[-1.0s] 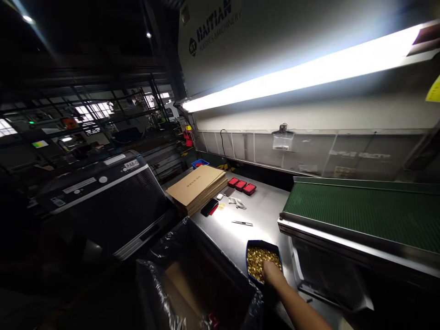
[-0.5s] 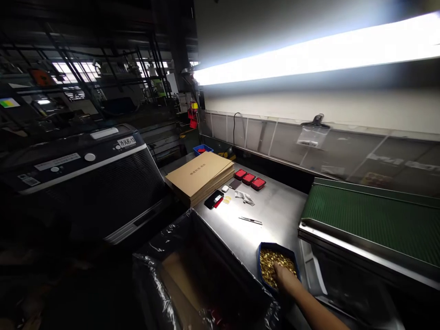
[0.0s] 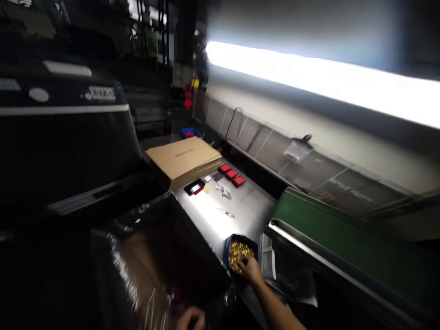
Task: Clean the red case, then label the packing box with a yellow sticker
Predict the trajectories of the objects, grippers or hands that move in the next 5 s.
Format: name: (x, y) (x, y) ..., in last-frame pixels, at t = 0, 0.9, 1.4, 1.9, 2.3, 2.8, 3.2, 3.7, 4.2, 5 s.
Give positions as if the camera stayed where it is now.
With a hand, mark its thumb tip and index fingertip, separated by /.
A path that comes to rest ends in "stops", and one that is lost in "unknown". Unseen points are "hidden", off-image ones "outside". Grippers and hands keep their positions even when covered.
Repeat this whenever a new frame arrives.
left hand: (222, 295)/(218, 298) outside outside outside outside outside outside outside outside outside
right hand: (236, 256)/(240, 265) (295, 312)/(289, 319) outside outside outside outside outside outside outside outside

